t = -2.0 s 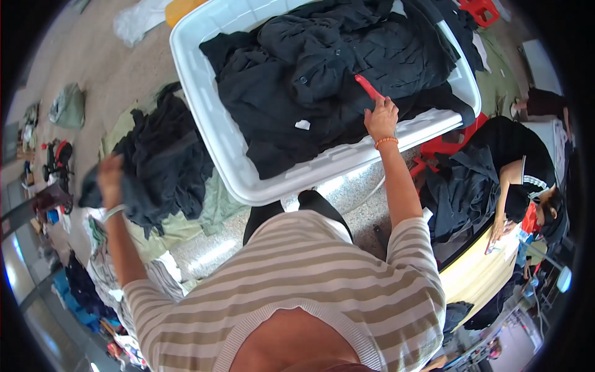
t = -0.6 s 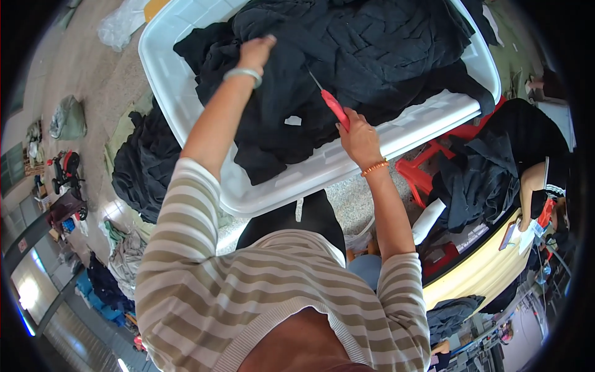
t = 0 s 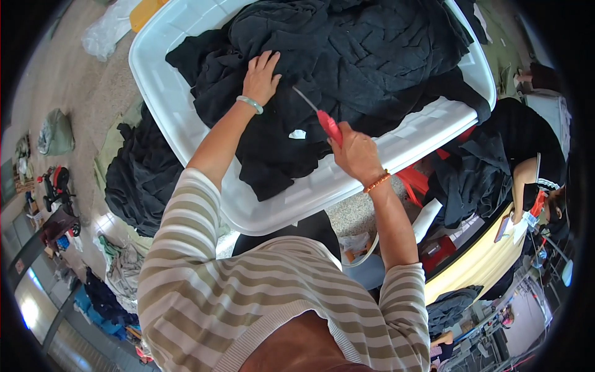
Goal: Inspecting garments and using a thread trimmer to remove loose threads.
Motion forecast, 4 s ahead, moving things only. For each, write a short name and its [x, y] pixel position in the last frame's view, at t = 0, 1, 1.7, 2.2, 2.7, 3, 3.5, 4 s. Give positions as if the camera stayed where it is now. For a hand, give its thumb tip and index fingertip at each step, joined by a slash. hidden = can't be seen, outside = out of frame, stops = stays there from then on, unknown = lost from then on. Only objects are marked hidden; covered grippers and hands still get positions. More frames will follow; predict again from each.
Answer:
red-handled air gun tool: [329, 126] [307, 158] [400, 134] [454, 319] [407, 313] [392, 311] [381, 238] [363, 187]
black knit cardigan: [293, 60] [291, 75] [392, 269] [405, 361] outside [407, 341] [407, 341] hidden
black knit cardigan: hidden hidden hidden hidden hidden [343, 60] [343, 60] [302, 67]
left hand: [281, 76]/[280, 55] [268, 109]/[261, 100] [295, 334]/[313, 324] [361, 347]/[385, 341] outside [403, 309]/[406, 300] [306, 113]/[301, 101] [250, 59]/[241, 53]
right hand: [332, 137]/[342, 131] [311, 172]/[320, 165] [351, 248]/[362, 236] [451, 332]/[452, 326] [409, 363]/[412, 361] [386, 314]/[393, 309] [384, 246]/[386, 238] [367, 196]/[368, 184]

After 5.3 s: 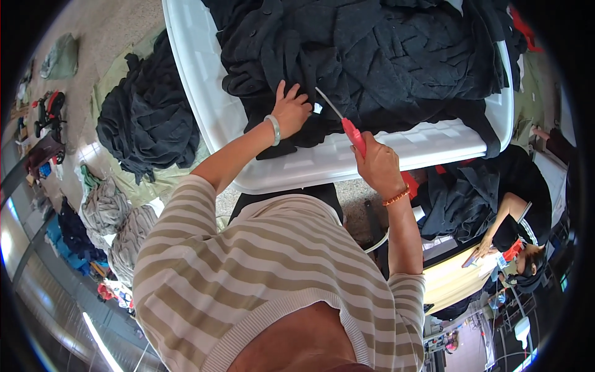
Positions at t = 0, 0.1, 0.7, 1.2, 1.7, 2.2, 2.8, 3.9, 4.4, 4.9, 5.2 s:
red-handled air gun tool: [353, 136] [344, 136] [339, 141] [389, 143] [353, 118] [442, 339] [364, 345] [394, 228] [356, 163] [344, 155] [338, 160]
black knit cardigan: [302, 56] [300, 53] [304, 52] [301, 86] [312, 96] [410, 190] [409, 312] [401, 319] [401, 319] hidden hidden
black knit cardigan: hidden hidden hidden hidden hidden hidden hidden [340, 70] [323, 63] [295, 71] [291, 64]
left hand: [306, 113]/[306, 110] [300, 110]/[302, 106] [287, 81]/[288, 80] [335, 167]/[332, 175] [347, 247]/[343, 239] [297, 61]/[350, 70] [397, 359]/[405, 359] [297, 103]/[291, 81] [321, 84]/[319, 63] [267, 93]/[242, 82] [244, 71]/[238, 77]
right hand: [354, 149]/[363, 144] [348, 148]/[357, 143] [340, 152]/[350, 147] [370, 152]/[370, 163] [324, 148]/[323, 140] [395, 247]/[419, 212] [362, 340]/[360, 339] [387, 232]/[394, 233] [358, 175]/[365, 169] [343, 169]/[353, 162] [341, 173]/[349, 164]

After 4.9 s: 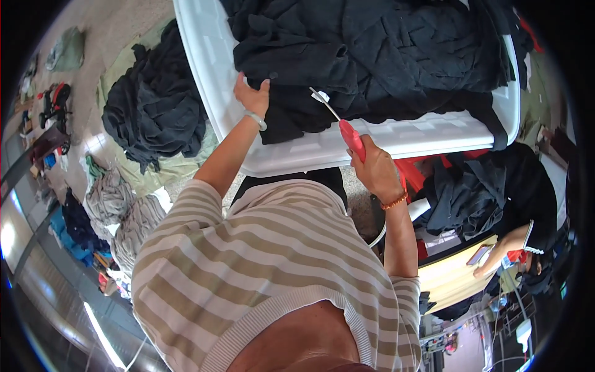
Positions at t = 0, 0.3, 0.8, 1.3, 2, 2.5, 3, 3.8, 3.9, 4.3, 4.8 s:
red-handled air gun tool: [351, 139] [345, 143] [353, 132] [411, 73] [391, 57] stops
black knit cardigan: [302, 58] [298, 51] [314, 62] [309, 68] [324, 70] [362, 83] [159, 136] [236, 89] [229, 102] [218, 132] [235, 87]
left hand: [274, 79]/[249, 68] [251, 58]/[245, 64] [320, 111]/[313, 105] [341, 117]/[342, 98] [362, 138]/[371, 124] [280, 58]/[286, 40] [47, 204]/[36, 176] [174, 152]/[166, 140] [149, 175]/[137, 157] [129, 186]/[127, 170] [215, 114]/[208, 98]
right hand: [350, 152]/[360, 146] [348, 156]/[356, 147] [353, 146]/[365, 139] [402, 85]/[409, 87] [346, 98]/[351, 86] [461, 110]/[433, 77] unknown

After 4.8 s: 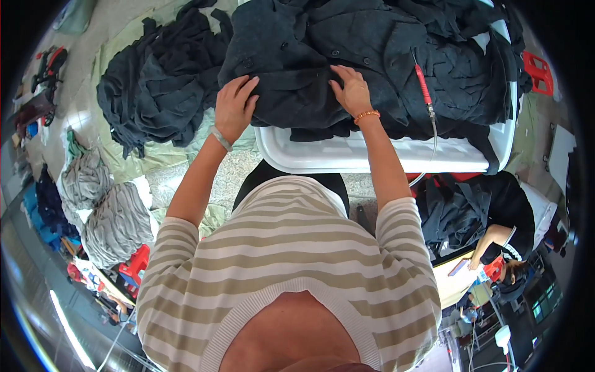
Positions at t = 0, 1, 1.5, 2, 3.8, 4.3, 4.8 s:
black knit cardigan: [284, 74] [262, 89] [259, 92] [257, 96] [286, 76] [275, 89] [270, 94]
left hand: [253, 97]/[253, 78] [195, 111]/[205, 112] [200, 119]/[204, 115] [195, 121]/[198, 118] [235, 80]/[238, 77] [236, 81]/[241, 75] [232, 85]/[231, 82]
right hand: [330, 82]/[332, 69] [281, 84]/[277, 75] [299, 78]/[295, 81] [293, 96]/[293, 94] [251, 87]/[249, 81] [254, 86]/[251, 79] [282, 82]/[281, 77]

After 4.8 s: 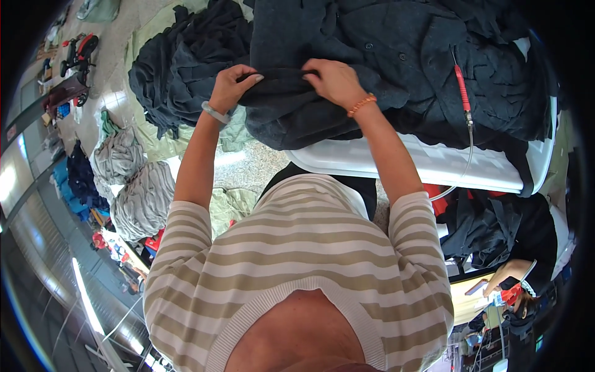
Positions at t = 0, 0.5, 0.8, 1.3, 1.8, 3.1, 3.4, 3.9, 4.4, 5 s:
black knit cardigan: [297, 88] [310, 75] [312, 78] [311, 76] [311, 79] [309, 78] [326, 72] [301, 73] [318, 85] [319, 88]
left hand: [258, 77]/[257, 74] [308, 52]/[309, 46] [303, 53]/[303, 50] [305, 51]/[305, 49] [300, 60]/[308, 55] [297, 64]/[302, 58] [329, 46]/[335, 41] [299, 47]/[296, 44] [334, 57]/[335, 57] [319, 86]/[327, 81]
right hand: [309, 77]/[309, 70] [326, 73]/[321, 68] [324, 67]/[320, 64] [313, 63]/[318, 57] [313, 70]/[313, 66] [318, 76]/[317, 71] [350, 74]/[348, 67] [345, 82]/[342, 79] [348, 85]/[351, 77] [332, 98]/[338, 94]

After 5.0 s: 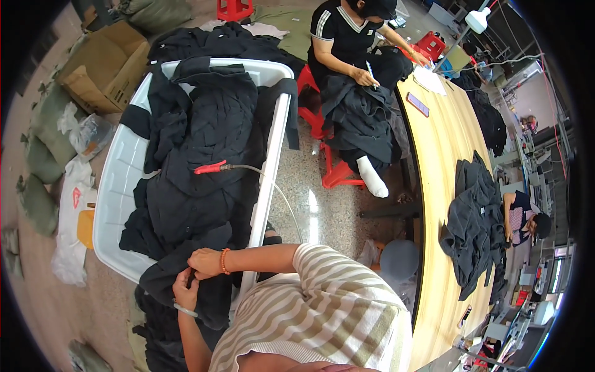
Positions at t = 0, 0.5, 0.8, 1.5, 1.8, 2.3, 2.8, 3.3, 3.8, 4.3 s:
black knit cardigan: [193, 277] [191, 276] [188, 281] [189, 280] [193, 276] [188, 275] [187, 283] [184, 287] [186, 301] [132, 348]
left hand: [194, 276]/[192, 270] [191, 302]/[192, 301] [196, 312]/[195, 310] [222, 291]/[220, 285] [215, 285]/[214, 283] [206, 282]/[207, 281] [216, 288]/[216, 284] [221, 280]/[222, 276] [198, 306]/[182, 297] outside
right hand: [200, 272]/[200, 266] [206, 299]/[202, 299] [223, 300]/[221, 294] [235, 292]/[235, 291] [227, 287]/[225, 286] [217, 285]/[212, 281] [226, 286]/[221, 282] [227, 276]/[223, 277] [198, 306]/[199, 301] [210, 207]/[204, 199]

